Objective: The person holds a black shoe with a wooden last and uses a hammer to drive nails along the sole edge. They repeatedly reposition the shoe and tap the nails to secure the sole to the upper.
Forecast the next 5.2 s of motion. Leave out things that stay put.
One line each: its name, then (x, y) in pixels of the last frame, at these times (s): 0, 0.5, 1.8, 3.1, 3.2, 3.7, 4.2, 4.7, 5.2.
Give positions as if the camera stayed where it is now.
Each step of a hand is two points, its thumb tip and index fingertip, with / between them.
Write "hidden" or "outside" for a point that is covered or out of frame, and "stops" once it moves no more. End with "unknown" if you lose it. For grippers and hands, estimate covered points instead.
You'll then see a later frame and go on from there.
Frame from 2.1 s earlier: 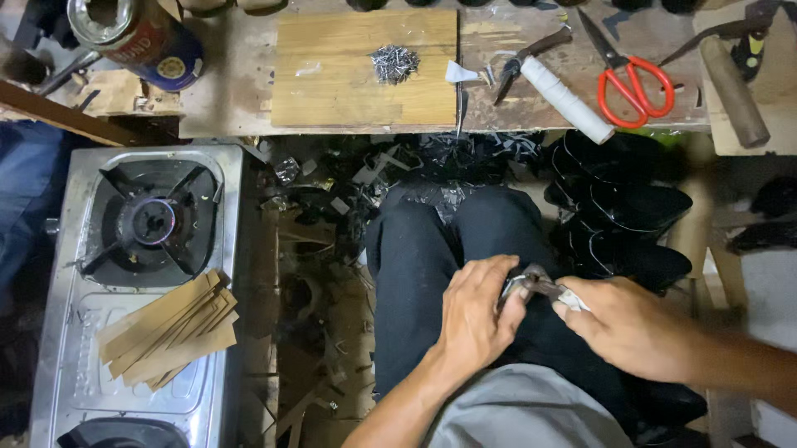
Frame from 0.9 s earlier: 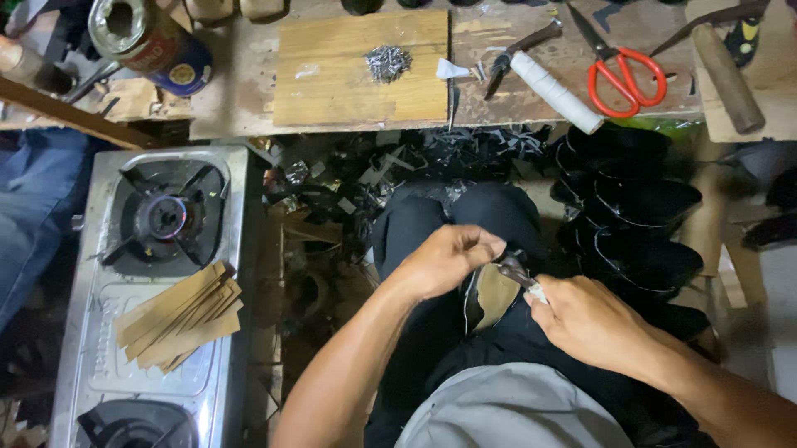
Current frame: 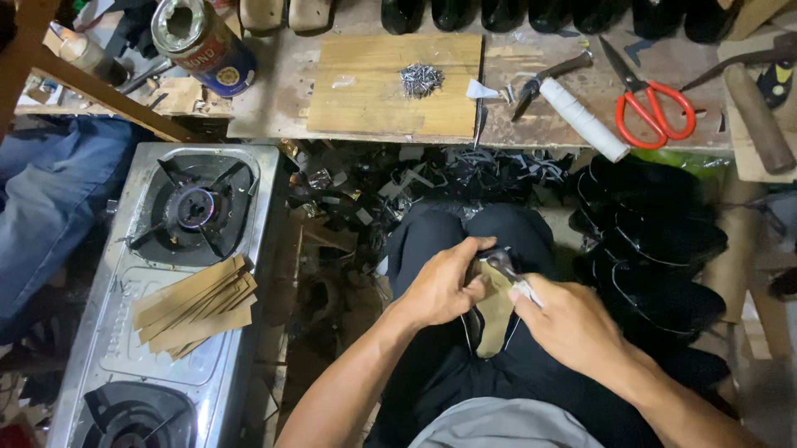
black shoe on wooden last: (491, 309) (487, 289) (492, 252) (499, 333) (498, 340) (503, 360) (508, 301) (499, 250) (490, 265)
lasting pliers with white-wrapped handles: (517, 281) (535, 319) (570, 378) (570, 378) (570, 378) (570, 378) (551, 387) (577, 314) (748, 280)
left hand: (478, 282)/(489, 241) (481, 273)/(482, 236) (447, 254)/(457, 244) (456, 316)/(452, 314) (450, 320)/(448, 321) (451, 330)/(504, 325) (482, 299)/(483, 288) (524, 279)/(512, 238) (524, 293)/(505, 256)
right hand: (516, 295)/(523, 295) (529, 334)/(538, 336) (543, 295)/(551, 260) (545, 316)/(541, 308) (544, 319)/(542, 315) (546, 332)/(545, 332) (554, 360)/(554, 338) (574, 342)/(595, 340) (719, 323)/(668, 189)

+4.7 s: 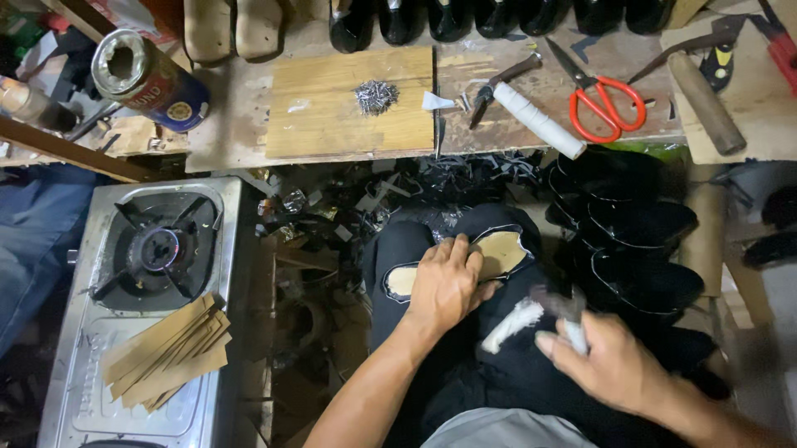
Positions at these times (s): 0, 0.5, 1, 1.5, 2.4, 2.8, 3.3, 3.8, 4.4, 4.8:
black shoe on wooden last: (463, 264) (457, 281) (445, 292) (431, 267) (450, 277) (460, 275) (437, 297) (468, 273) (477, 310) (459, 280)
lasting pliers with white-wrapped handles: (548, 317) (668, 293) (513, 280) (490, 261) (516, 277) (537, 266) (553, 286) (490, 335) (485, 381) (443, 337)
left hand: (491, 290)/(474, 251) (492, 304)/(470, 270) (483, 309)/(465, 282) (469, 281)/(449, 261) (489, 299)/(476, 274) (496, 297)/(479, 278) (525, 285)/(508, 258) (432, 312)/(420, 285) (438, 368)/(438, 348) (410, 327)/(407, 301)
right hand: (547, 346)/(567, 341) (644, 340)/(591, 206) (512, 290)/(508, 294) (488, 272)/(489, 266) (512, 286)/(516, 296) (524, 282)/(521, 286) (548, 303)/(538, 300) (489, 353)/(482, 354) (490, 398)/(476, 366) (433, 337)/(440, 325)

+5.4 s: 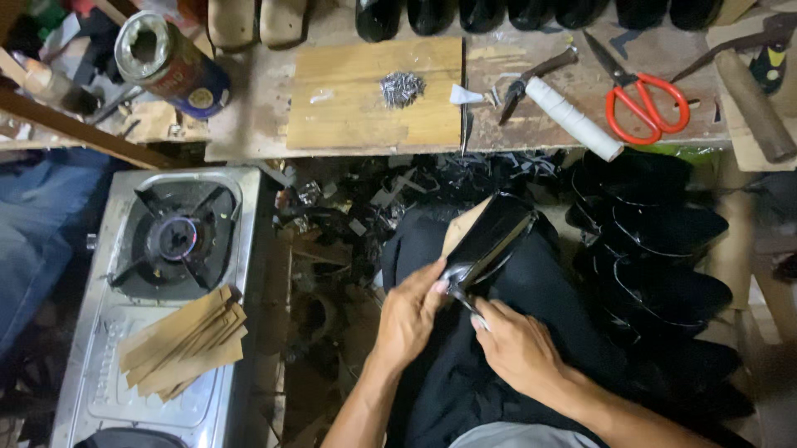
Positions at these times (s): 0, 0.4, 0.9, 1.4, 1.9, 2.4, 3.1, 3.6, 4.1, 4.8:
black shoe on wooden last: (486, 243) (482, 246) (475, 244) (473, 248) (465, 245) (498, 319) (381, 293) (82, 261) (168, 301) (503, 357)
lasting pliers with white-wrapped handles: (468, 305) (485, 298) (474, 292) (493, 303) (460, 292) (551, 262) (456, 327) (142, 256) (254, 242) (561, 354)
left hand: (442, 284)/(440, 260) (443, 294)/(443, 268) (439, 280)/(434, 264) (435, 285)/(427, 261) (422, 288)/(413, 253) (413, 334)/(423, 303) (312, 301)/(326, 283) (348, 311)/(353, 295) (170, 350)/(195, 295) (528, 365)/(492, 292)
right hand: (478, 324)/(477, 307) (493, 317)/(484, 296) (490, 310)/(494, 300) (485, 313)/(484, 299) (457, 299)/(469, 297) (544, 274)/(526, 268) (424, 323)/(421, 289) (153, 263)/(104, 243) (231, 284)/(230, 235) (568, 369)/(562, 364)

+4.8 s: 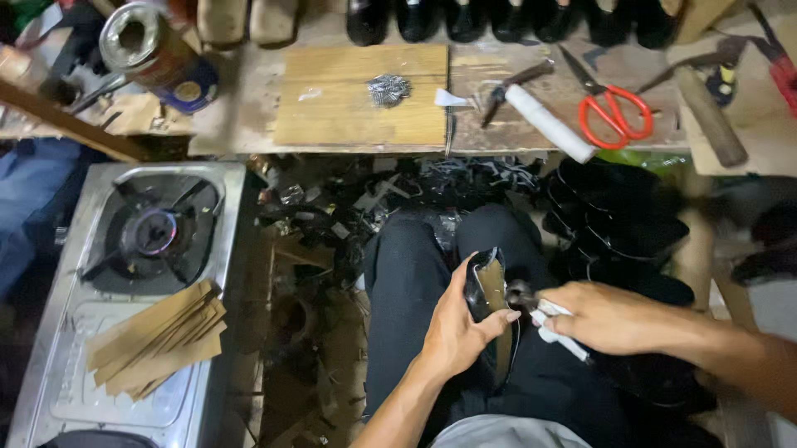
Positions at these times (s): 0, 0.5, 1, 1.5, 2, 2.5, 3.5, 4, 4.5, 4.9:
black shoe on wooden last: (491, 311) (468, 323) (454, 303) (473, 300) (508, 323) (512, 316) (510, 323) (517, 325) (513, 331) (508, 332)
lasting pliers with white-wrapped handles: (543, 314) (502, 280) (407, 68) (502, 264) (534, 287) (549, 289) (540, 283) (547, 281) (549, 288) (541, 297)
left hand: (514, 316)/(480, 253) (465, 297)/(450, 264) (447, 274)/(438, 249) (476, 279)/(452, 239) (518, 304)/(492, 251) (512, 287)/(497, 245) (504, 287)/(504, 248) (515, 289)/(511, 256) (517, 292)/(511, 262) (505, 284)/(504, 259)
right hand: (549, 325)/(544, 324) (492, 288)/(491, 275) (403, 72)/(402, 64) (496, 276)/(491, 271) (558, 299)/(525, 264) (555, 304)/(552, 303) (563, 296)/(550, 278) (566, 295)/(560, 281) (568, 311)/(544, 276) (553, 317)/(537, 273)

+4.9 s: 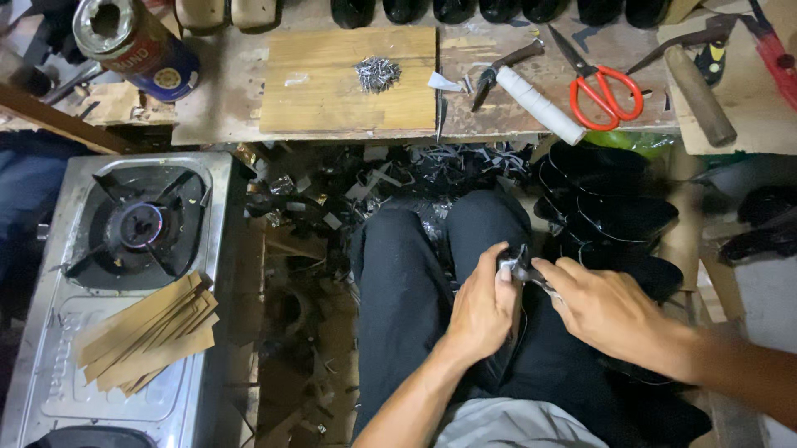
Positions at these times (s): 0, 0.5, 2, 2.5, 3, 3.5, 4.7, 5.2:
black shoe on wooden last: (508, 316) (510, 314) (492, 333) (506, 340) (499, 313) (501, 319) (479, 275) (486, 281)
lasting pliers with white-wrapped handles: (540, 281) (537, 285) (525, 315) (540, 312) (523, 304) (516, 308) (528, 353) (528, 353)
hammer with white-wrapped handle: (528, 96) (528, 96) (528, 96) (528, 96) (528, 96) (528, 96) (546, 228) (509, 253)
left hand: (504, 268)/(503, 244) (506, 264)/(509, 243) (480, 301)/(478, 270) (501, 324)/(497, 274) (485, 293)/(490, 244) (487, 270)/(493, 254) (464, 227)/(453, 198) (474, 225)/(462, 196)
right hand: (552, 300)/(536, 258) (550, 300)/(538, 259) (525, 335)/(518, 312) (550, 340)/(537, 308) (527, 310)/(528, 294) (525, 320)/(521, 302) (507, 227)/(527, 203) (501, 262)/(511, 235)

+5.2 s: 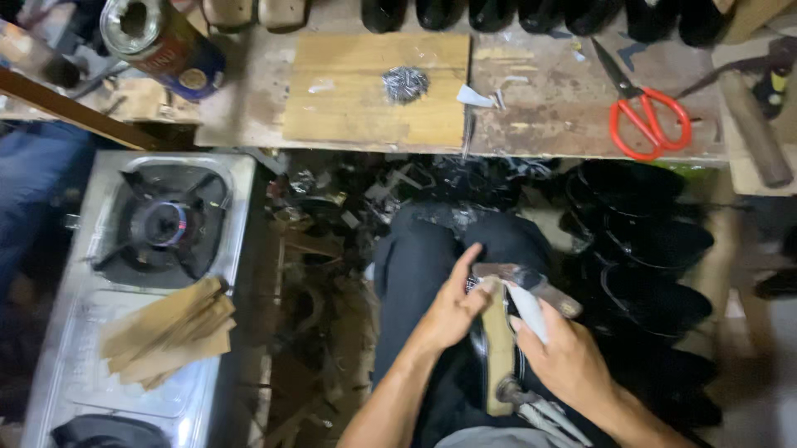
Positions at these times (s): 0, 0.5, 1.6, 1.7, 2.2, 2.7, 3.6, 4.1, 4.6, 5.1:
black shoe on wooden last: (498, 342) (495, 333) (490, 338) (489, 340) (487, 341) (489, 339) (494, 368) (500, 358) (529, 382) (536, 392)
lasting pliers with white-wrapped handles: (533, 407) (533, 407) (533, 407) (533, 407) (533, 407) (533, 407) (533, 407) (591, 399) (568, 382) (583, 367)
hammer with white-wrapped handle: (526, 299) (668, 382) (584, 376) (547, 346) (540, 325) (626, 374) (591, 158) stops
left hand: (490, 282)/(480, 244) (446, 248)/(500, 252) (426, 252)/(495, 251) (427, 252)/(495, 251) (423, 251)/(490, 250) (430, 254)/(493, 253) (478, 292)/(472, 295) (498, 325)/(494, 287) (534, 386)/(528, 336) (541, 400)/(536, 349)
right hand: (516, 325)/(529, 295) (572, 361)/(557, 338) (523, 346)/(530, 317) (517, 347)/(527, 314) (528, 354)/(535, 331) (579, 365)/(571, 348) (555, 243)/(557, 208) (597, 389)/(560, 378) (589, 424)/(552, 403) (621, 414)/(590, 389)

